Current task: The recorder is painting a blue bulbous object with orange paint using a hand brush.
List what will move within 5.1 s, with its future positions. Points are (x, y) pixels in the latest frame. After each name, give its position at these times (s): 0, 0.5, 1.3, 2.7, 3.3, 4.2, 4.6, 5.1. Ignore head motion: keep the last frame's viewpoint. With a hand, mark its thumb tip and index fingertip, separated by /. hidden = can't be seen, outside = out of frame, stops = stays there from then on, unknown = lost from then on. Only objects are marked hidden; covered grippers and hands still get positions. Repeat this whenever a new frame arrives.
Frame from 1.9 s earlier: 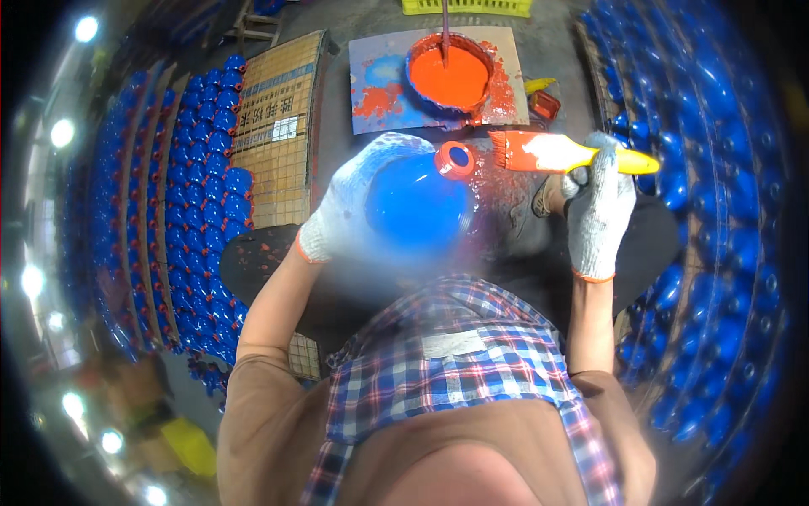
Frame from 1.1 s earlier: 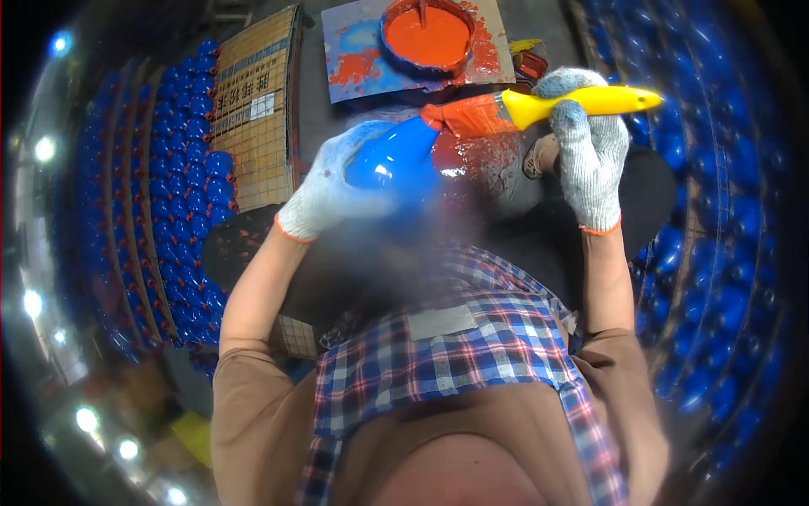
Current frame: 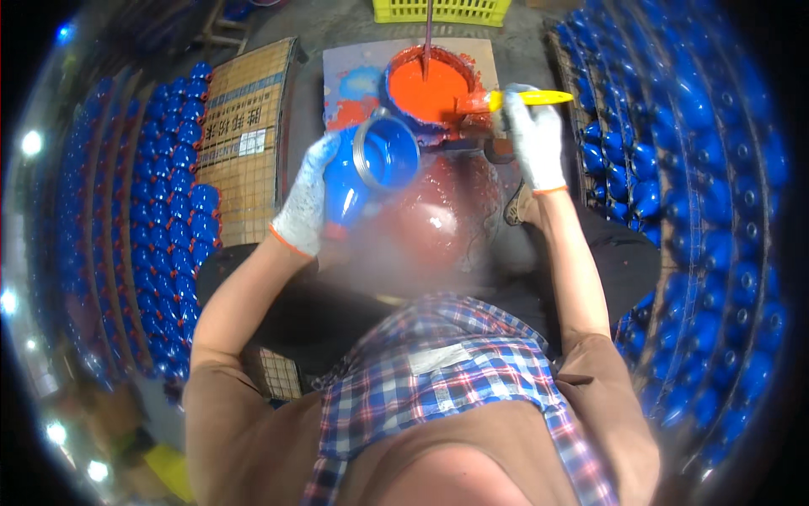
yellow-handled paint brush: (508, 100) (493, 108) (485, 135) (513, 182) (478, 195) (472, 104) (493, 119) (512, 151)
blue bulbous metal housing: (367, 164) (367, 179) (440, 208) (409, 155) (390, 138) (414, 186) (410, 181) (405, 199)
left hand: (323, 121)/(382, 131) (333, 139)/(375, 139) (432, 246)/(458, 261) (429, 174)/(393, 122) (355, 109)/(398, 106) (416, 202)/(420, 153) (412, 204)/(409, 149) (366, 146)/(406, 144)
right hand: (510, 96)/(507, 96) (480, 111)/(490, 104) (491, 119)/(484, 120) (513, 187)/(515, 173) (472, 232)/(475, 214) (468, 96)/(471, 96) (481, 130)/(479, 105) (524, 166)/(523, 148)

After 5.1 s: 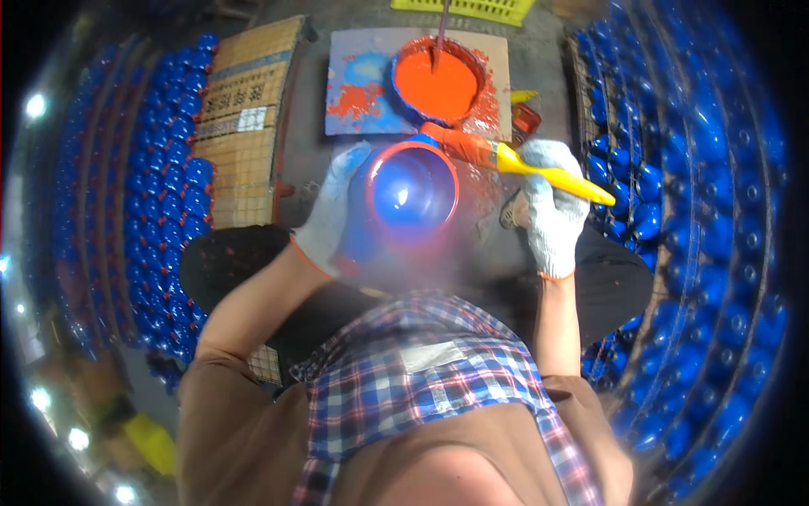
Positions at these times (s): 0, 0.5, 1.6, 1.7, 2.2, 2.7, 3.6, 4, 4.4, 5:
yellow-handled paint brush: (516, 162) (535, 163) (470, 80) (461, 63) (432, 38) outside hidden hidden hidden hidden
blue bulbous metal housing: (402, 200) (409, 178) (231, 129) (240, 136) (216, 150) hidden hidden hidden hidden hidden
left hand: (368, 144)/(409, 144) (402, 172)/(409, 140) (217, 131)/(218, 117) (228, 128)/(222, 124) (223, 145)/(197, 145) (227, 150)/(196, 150) (240, 159)/(218, 149) (225, 180)/(208, 165) (226, 178)/(213, 167) (217, 78)/(201, 61)
right hand: (526, 178)/(527, 160) (544, 183)/(551, 160) (476, 96)/(473, 77) (474, 79)/(465, 58) (441, 46)/(426, 27) (539, 5)/outside unknown

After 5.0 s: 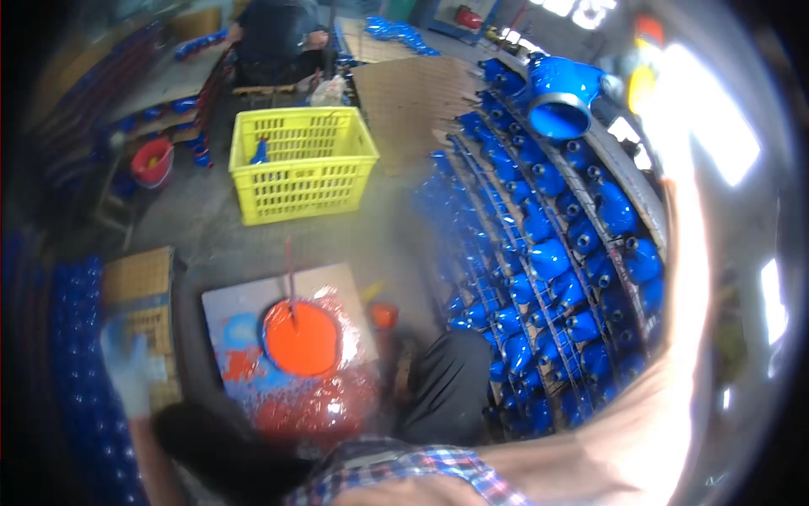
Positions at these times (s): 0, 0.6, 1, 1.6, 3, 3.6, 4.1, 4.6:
yellow-handled paint brush: (645, 66) (392, 288) (417, 349) (361, 376) (405, 378) (404, 403) (419, 393) (431, 371)
blue bulbous metal housing: (561, 92) (315, 382) (313, 419) (320, 436) (312, 444) (313, 442) (334, 427) (279, 398)
left hand: (134, 338)/(117, 319) (265, 362)/(313, 353) (283, 412)/(307, 389) (321, 458)/(319, 423) (296, 441)/(306, 410) (323, 456)/(316, 432) (300, 418)/(326, 407) (232, 392)/(289, 378)
right hand: (615, 81)/(621, 69) (406, 280)/(373, 270) (442, 344)/(419, 341) (359, 378)/(358, 368) (420, 383)/(416, 367) (406, 404)/(405, 392) (425, 396)/(423, 384) (443, 369)/(439, 357)

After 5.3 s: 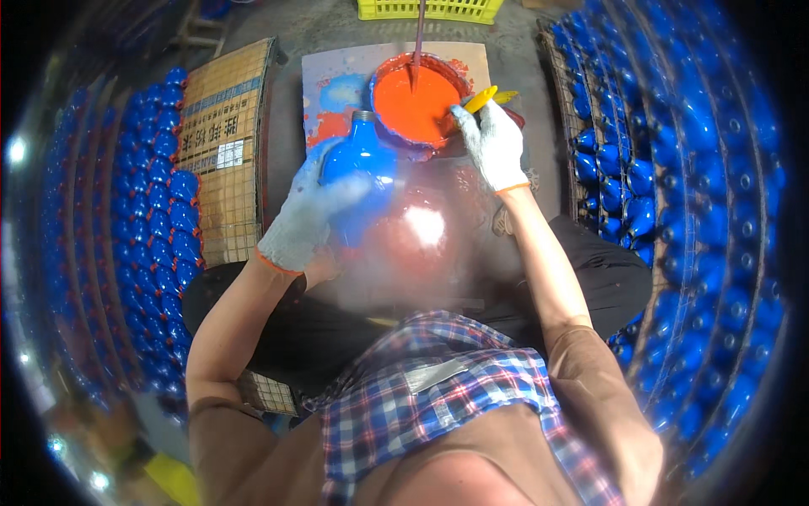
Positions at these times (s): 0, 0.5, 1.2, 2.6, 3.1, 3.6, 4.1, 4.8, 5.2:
yellow-handled paint brush: (470, 106) (515, 134) (548, 173) (484, 111) (495, 158) (513, 171) (541, 181) (520, 166) (512, 258)
blue bulbous metal housing: (360, 175) (432, 226) (433, 220) (408, 201) (407, 205) (395, 218) (415, 229) (401, 223) (391, 198)
left hand: (361, 179)/(360, 143) (418, 269)/(446, 280) (420, 248)/(455, 244) (412, 217)/(416, 161) (424, 229)/(407, 171) (416, 205)/(425, 175) (434, 287)/(397, 161) (417, 260)/(394, 178) (388, 196)/(376, 157)
right hand: (458, 110)/(470, 107) (522, 118)/(513, 125) (539, 173)/(536, 158) (481, 92)/(482, 104) (482, 158)/(483, 149) (524, 185)/(524, 168) (556, 193)/(556, 171) (534, 159)/(522, 151) (500, 267)/(512, 249)

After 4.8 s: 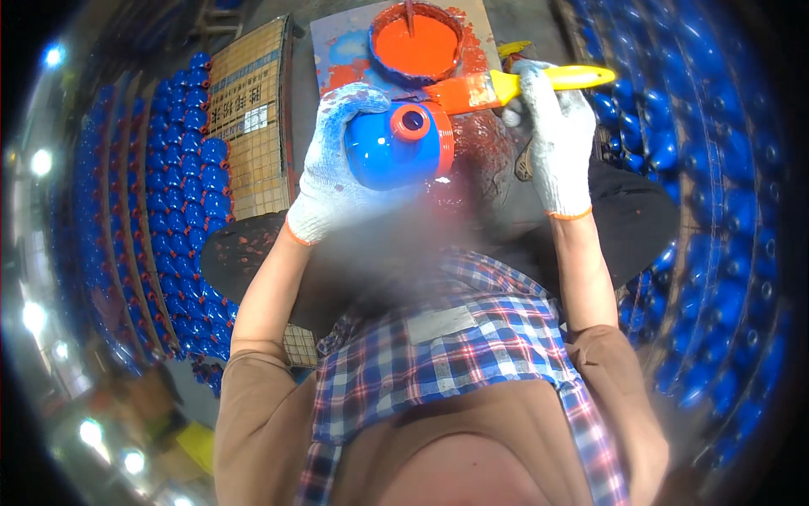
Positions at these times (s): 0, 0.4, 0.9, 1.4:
yellow-handled paint brush: (516, 86) (502, 165) (530, 143) (506, 73)
blue bulbous metal housing: (394, 145) (387, 127) (382, 134) (290, 93)
left hand: (418, 188)/(379, 100) (377, 119)/(374, 93) (360, 109)/(401, 97) (244, 92)/(307, 70)
right hand: (527, 75)/(518, 72) (493, 178)/(498, 151) (532, 166)/(539, 141) (515, 85)/(510, 63)

